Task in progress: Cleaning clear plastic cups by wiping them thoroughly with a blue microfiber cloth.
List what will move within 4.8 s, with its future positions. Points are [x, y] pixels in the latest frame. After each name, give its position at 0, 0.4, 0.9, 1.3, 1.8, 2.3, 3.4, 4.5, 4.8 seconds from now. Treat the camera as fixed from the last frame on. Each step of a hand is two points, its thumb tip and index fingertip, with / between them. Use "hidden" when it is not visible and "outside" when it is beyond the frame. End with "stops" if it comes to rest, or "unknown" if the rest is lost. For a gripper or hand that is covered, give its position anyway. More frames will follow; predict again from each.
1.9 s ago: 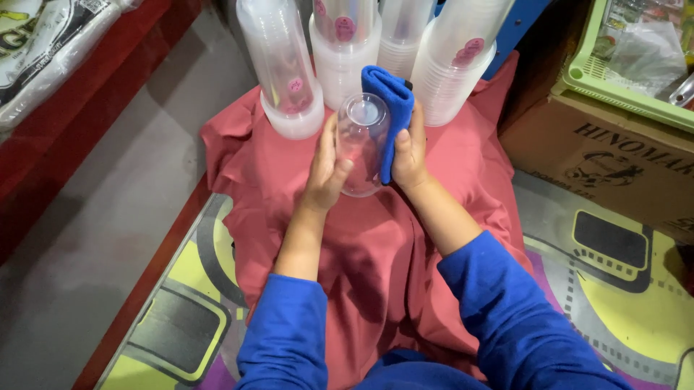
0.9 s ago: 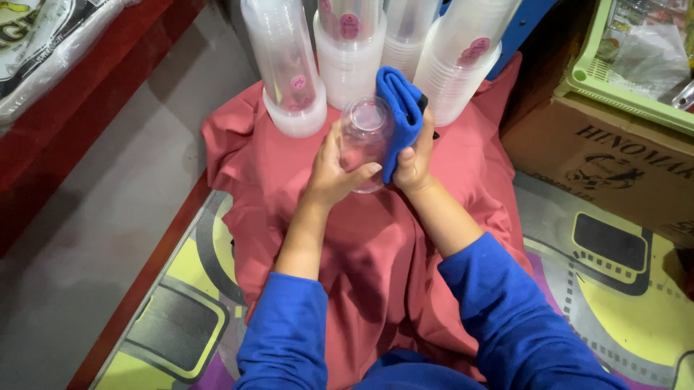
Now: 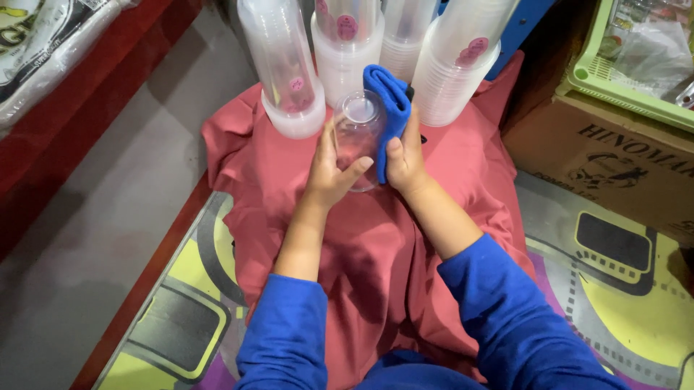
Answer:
clear plastic cup with pink sticker: [358, 140] [343, 141] [356, 142] [354, 144] [335, 136] [339, 134] [298, 143] [321, 155] [369, 145]
folded blue microfiber cloth: [394, 115] [372, 126] [389, 114] [384, 117] [370, 123] [370, 121] [391, 110] [361, 160] [361, 160]
left hand: [372, 159]/[343, 111] [355, 162]/[335, 101] [350, 166]/[329, 118] [356, 161]/[346, 121] [347, 153]/[321, 117] [353, 153]/[318, 113] [259, 158]/[297, 124] [276, 168]/[335, 123] [293, 163]/[341, 115]
right hand: [380, 143]/[408, 84] [363, 171]/[386, 116] [392, 132]/[388, 81] [395, 128]/[385, 95] [360, 157]/[376, 104] [373, 146]/[376, 92] [396, 115]/[404, 89] [357, 203]/[362, 135] [373, 215]/[400, 136]

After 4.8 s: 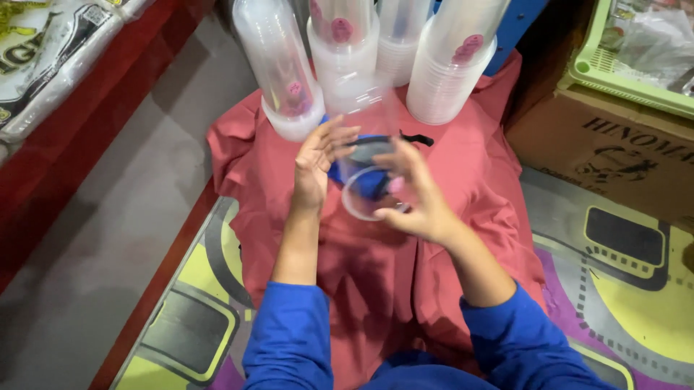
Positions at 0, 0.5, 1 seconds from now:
clear plastic cup with pink sticker: [369, 146] [473, 121] [474, 123]
left hand: [293, 167]/[341, 118] [299, 151]/[336, 130] [394, 183]/[383, 134]
right hand: [375, 216]/[399, 136] [441, 170]/[495, 122] [440, 169]/[490, 125]

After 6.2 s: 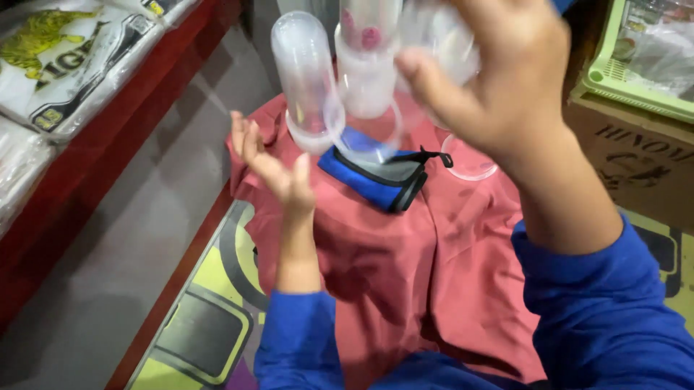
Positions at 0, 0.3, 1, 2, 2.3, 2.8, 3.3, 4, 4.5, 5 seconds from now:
folded blue microfiber cloth: [375, 173] [375, 173] [393, 141] [409, 124] [409, 122] [412, 124] [416, 121] [411, 126] stops
clear plastic cup with pink sticker: [403, 81] [380, 176] [335, 160] [374, 137] [375, 131] [377, 141] [380, 129] [377, 135] [376, 135] [370, 133]
left hand: [316, 154]/[251, 123] [393, 204]/[363, 137] [329, 170]/[320, 138] [377, 151]/[362, 120] [368, 147]/[349, 112] [388, 167]/[363, 117] [371, 151]/[357, 119] [376, 162]/[356, 114] [379, 162]/[367, 122] [376, 154]/[347, 125]
right hand: [397, 71]/[402, 34] [414, 137]/[396, 97] [406, 159]/[416, 119] [408, 134]/[426, 93] [396, 152]/[431, 91] [405, 143]/[434, 90] [410, 138]/[442, 91] [406, 139]/[432, 88] stops

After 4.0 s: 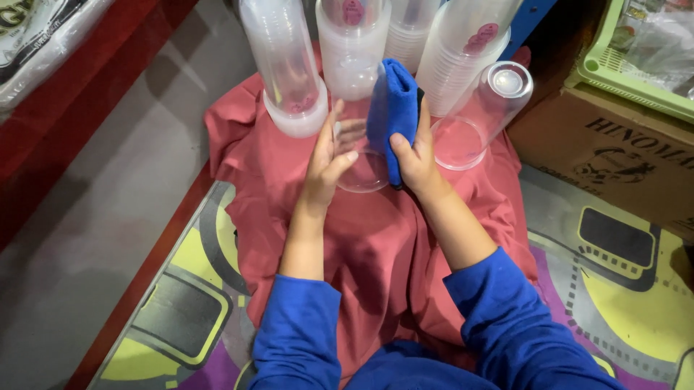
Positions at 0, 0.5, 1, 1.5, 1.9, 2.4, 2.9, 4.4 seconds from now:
left hand: [358, 153]/[340, 101] [361, 153]/[351, 111] [359, 145]/[332, 113] [368, 158]/[334, 117] [348, 147]/[343, 105] [362, 151]/[334, 98] [366, 152]/[341, 98] [371, 154]/[338, 116]

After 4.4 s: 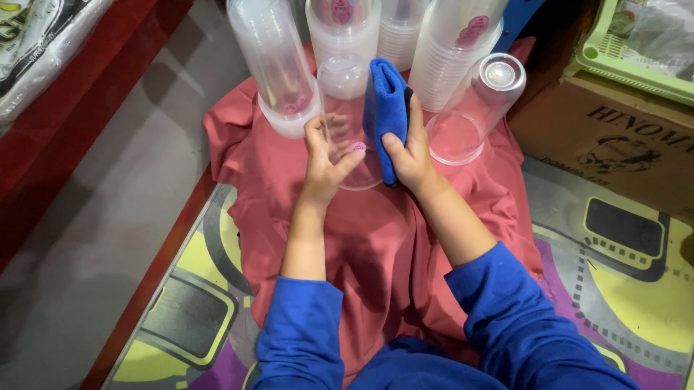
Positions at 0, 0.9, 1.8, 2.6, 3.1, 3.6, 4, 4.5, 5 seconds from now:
left hand: [366, 152]/[332, 115] [344, 141]/[339, 105] [362, 155]/[340, 106] [375, 163]/[332, 122] [354, 152]/[341, 107] [371, 160]/[343, 113] [375, 165]/[337, 111] [368, 154]/[339, 118] [376, 164]/[347, 112]

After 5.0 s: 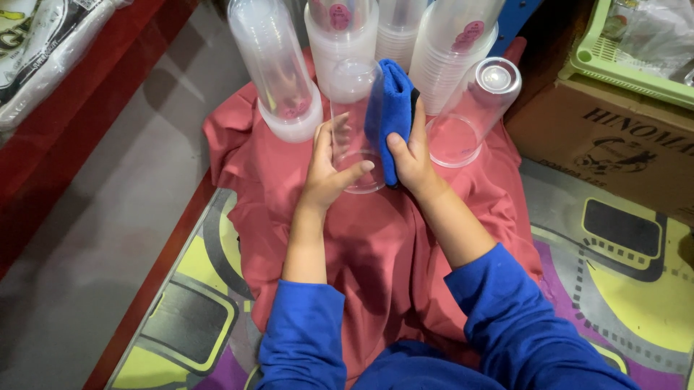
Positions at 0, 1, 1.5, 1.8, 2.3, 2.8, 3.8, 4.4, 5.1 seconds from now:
left hand: [374, 166]/[345, 116] [360, 156]/[343, 112] [371, 163]/[341, 113] [372, 164]/[336, 110] [374, 167]/[339, 112] [367, 160]/[337, 109] [374, 169]/[343, 113] [369, 161]/[337, 106] [358, 156]/[340, 110]

